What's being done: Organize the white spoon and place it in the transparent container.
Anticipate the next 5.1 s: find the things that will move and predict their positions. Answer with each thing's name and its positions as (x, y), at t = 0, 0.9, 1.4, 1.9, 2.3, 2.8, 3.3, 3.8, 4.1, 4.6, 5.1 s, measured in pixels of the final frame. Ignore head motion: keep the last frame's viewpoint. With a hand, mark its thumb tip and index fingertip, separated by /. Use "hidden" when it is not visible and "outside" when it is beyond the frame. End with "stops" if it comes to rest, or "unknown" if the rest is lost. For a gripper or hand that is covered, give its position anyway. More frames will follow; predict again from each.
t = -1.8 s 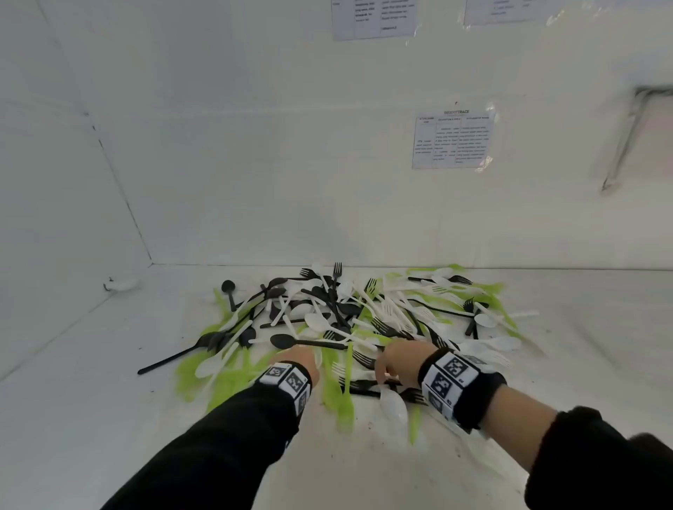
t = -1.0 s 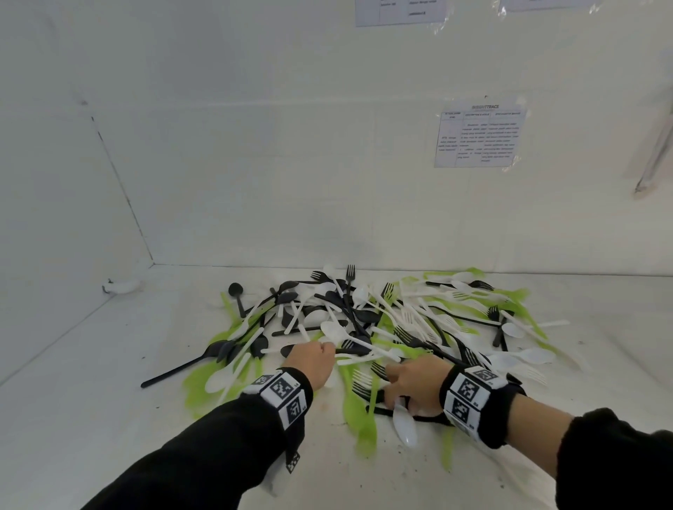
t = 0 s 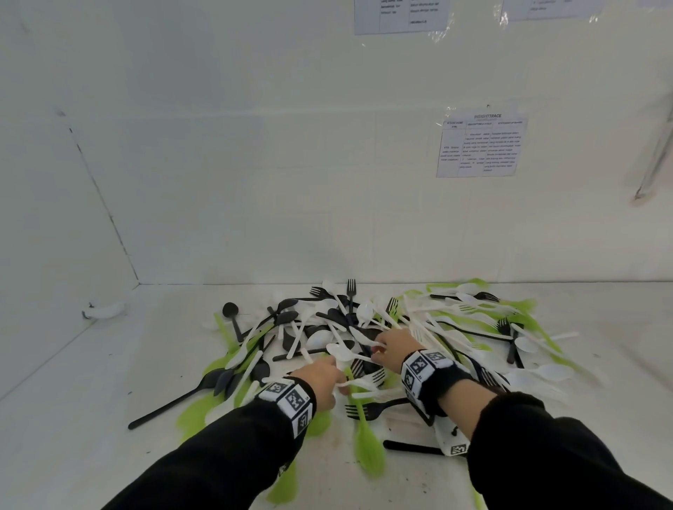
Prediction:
bunch of white plastic cutlery: (335, 330) (334, 307) (335, 324) (300, 322) (257, 357) (244, 361) (242, 398) (235, 400) (229, 401) (234, 391) (286, 332)
small bunch of white spoons: hidden hidden hidden hidden (224, 386) (176, 334) (169, 336) (147, 350) (153, 367) (213, 426) (268, 394)
left hand: (326, 396)/(345, 390) (337, 312)/(328, 315) (344, 341)/(341, 336) (209, 390)/(200, 400) (227, 415)/(213, 409) (178, 350)/(184, 352) (189, 343)/(189, 354) (155, 353)/(161, 354) (178, 377)/(179, 385) (242, 458)/(226, 442) (256, 427)/(250, 428)
right hand: (372, 351)/(376, 351) (381, 311)/(385, 318) (339, 326)/(344, 329) (298, 345)/(303, 345) (264, 375)/(270, 383) (258, 381)/(263, 389) (255, 415)/(267, 409) (246, 415)/(257, 414) (240, 417)/(258, 417) (257, 395)/(265, 388) (288, 353)/(295, 363)

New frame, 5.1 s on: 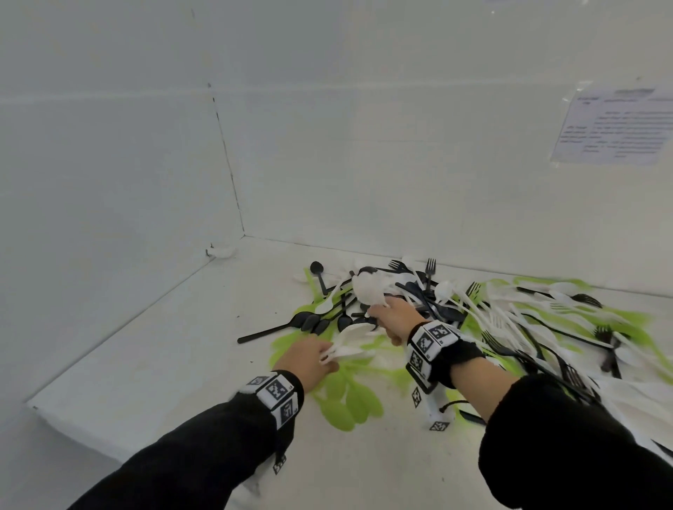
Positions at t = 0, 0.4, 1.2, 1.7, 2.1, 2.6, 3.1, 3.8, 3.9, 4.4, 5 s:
bunch of white plastic cutlery: (371, 290) (373, 326) (383, 306) (390, 304) (392, 308) (397, 297) (403, 305) (377, 305) (364, 306) (322, 303) (332, 300)
left hand: (338, 362)/(333, 362) (374, 339)/(374, 333) (371, 299)/(378, 316) (388, 312)/(395, 327) (395, 306)/(401, 322) (394, 307)/(407, 315) (405, 317)/(415, 322) (389, 316)/(396, 318) (372, 313)/(379, 315) (327, 306)/(334, 304) (339, 302)/(344, 296)
right hand: (371, 309)/(376, 318) (369, 329)/(370, 336) (385, 304)/(383, 306) (403, 296)/(407, 297) (397, 305)/(403, 310) (404, 305)/(400, 311) (406, 310)/(401, 327) (386, 297)/(375, 317) (384, 296)/(377, 303) (336, 308)/(325, 302) (375, 311)/(381, 314)

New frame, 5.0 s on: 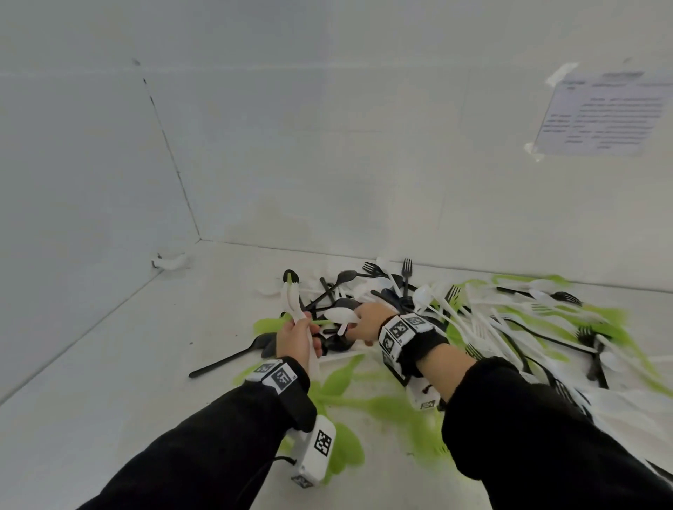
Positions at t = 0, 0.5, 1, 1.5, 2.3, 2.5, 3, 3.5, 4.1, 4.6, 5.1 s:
bunch of white plastic cutlery: (299, 321) (304, 323) (323, 329) (330, 321) (331, 325) (326, 324) (331, 323) (356, 324) (363, 323) (375, 311) (378, 330)
small bunch of white spoons: (340, 315) (359, 322) (395, 276) (367, 295) (366, 261) (363, 276) (376, 274) (397, 286) (397, 292) (403, 304) (408, 316)
left hand: (307, 322)/(312, 316) (314, 330)/(320, 324) (330, 335)/(338, 331) (339, 327)/(345, 327) (339, 332)/(346, 328) (333, 332)/(341, 328) (338, 327)/(344, 324) (368, 329)/(372, 332) (374, 329)/(382, 332) (374, 327)/(380, 320) (389, 331)/(397, 331)
right hand: (349, 330)/(356, 332) (365, 338)/(372, 333) (391, 293)/(397, 304) (375, 317)/(374, 311) (359, 270)/(363, 289) (341, 295)/(357, 300) (376, 295)/(371, 307) (387, 304)/(383, 315) (391, 304)/(387, 322) (379, 333)/(387, 334) (396, 330)/(397, 336)

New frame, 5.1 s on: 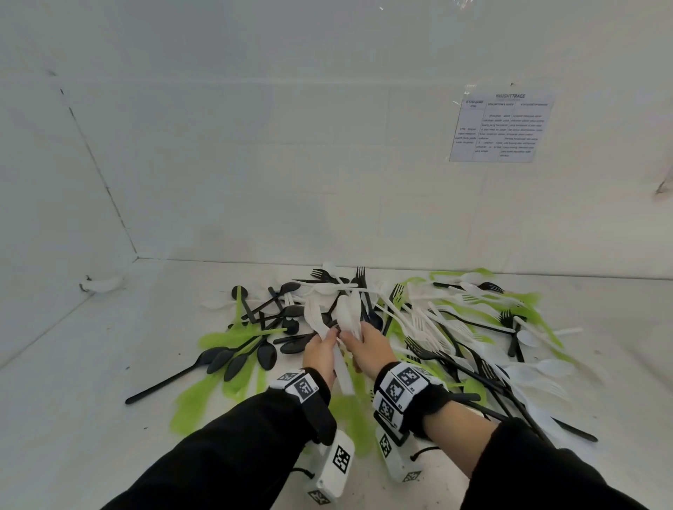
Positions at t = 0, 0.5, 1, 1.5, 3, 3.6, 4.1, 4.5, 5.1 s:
bunch of white plastic cutlery: (324, 332) (338, 330) (335, 340) (336, 331) (344, 358) (353, 371) (380, 365) (405, 371) (412, 365)
left hand: (334, 332)/(342, 331) (344, 340)/(353, 337) (342, 338)/(353, 339) (345, 341)/(351, 340) (350, 352)/(358, 356) (361, 360)/(365, 369) (385, 367)/(391, 366) (406, 362)/(412, 370) (423, 360)/(424, 357)
right hand: (339, 330)/(342, 336) (349, 331)/(347, 332) (356, 326)/(353, 326) (352, 339)/(349, 353) (390, 370)/(394, 369) (412, 326)/(408, 335) (395, 361)/(390, 352) (429, 362)/(411, 355) (517, 361)/(507, 359)

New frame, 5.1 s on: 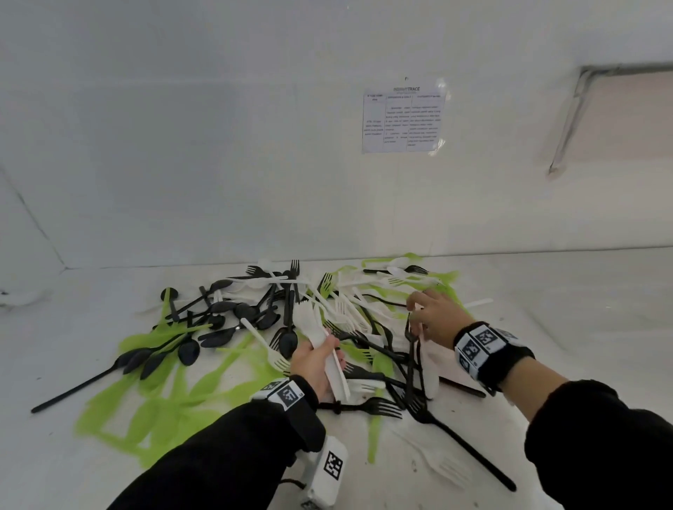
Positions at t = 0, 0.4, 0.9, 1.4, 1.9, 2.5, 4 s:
bunch of white plastic cutlery: (322, 345) (308, 349) (310, 351) (278, 356) (289, 344) (314, 343) (329, 341)
white plastic spoon: (427, 363) (393, 331) (344, 342) (326, 350) hidden hidden hidden
left hand: (333, 339)/(333, 337) (322, 348)/(321, 344) (324, 349)/(318, 351) (284, 340)/(286, 351) (297, 332)/(297, 331) (317, 330)/(326, 335) (338, 326)/(341, 334)
right hand: (420, 332)/(412, 332) (420, 315)/(417, 320) (355, 368)/(359, 368) (345, 362)/(341, 359) (304, 326)/(305, 343) (330, 326)/(323, 326) (405, 304)/(400, 305)

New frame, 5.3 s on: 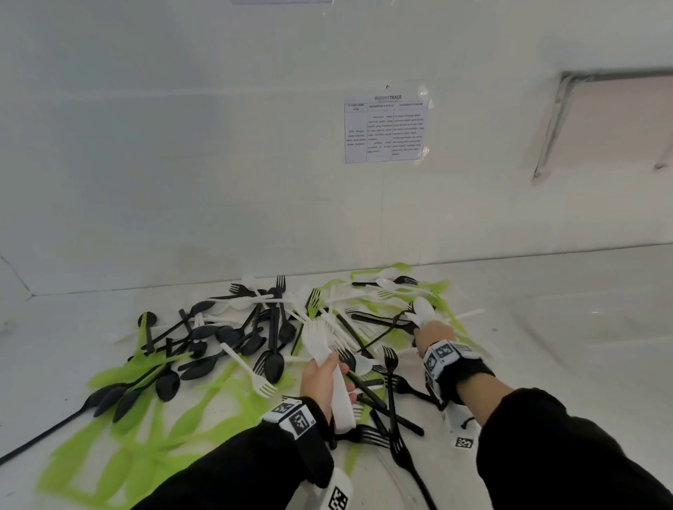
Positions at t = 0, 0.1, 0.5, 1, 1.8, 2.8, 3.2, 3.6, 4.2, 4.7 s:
bunch of white plastic cutlery: (329, 370) (329, 371) (330, 371) (329, 371) (335, 365) (336, 362) (356, 359) (378, 359) (383, 350) (383, 351)
small bunch of white spoons: (424, 312) (418, 316) (413, 318) (438, 292) (370, 321) (353, 332) hidden hidden hidden hidden
left hand: (337, 353)/(340, 364) (338, 355)/(341, 366) (338, 355)/(340, 365) (338, 358)/(342, 370) (345, 355)/(348, 360) (346, 356)/(347, 345) (364, 353)/(365, 344) (385, 356)/(389, 346) (394, 348)/(394, 341) (396, 348)/(395, 343)
right hand: (418, 329)/(422, 335) (408, 332)/(422, 334) (411, 332)/(417, 330) (431, 309)/(438, 310) (362, 340)/(366, 344) (350, 333)/(348, 349) (367, 339)/(368, 328) (386, 343)/(377, 354) (392, 335)/(385, 331) (432, 317)/(430, 312)

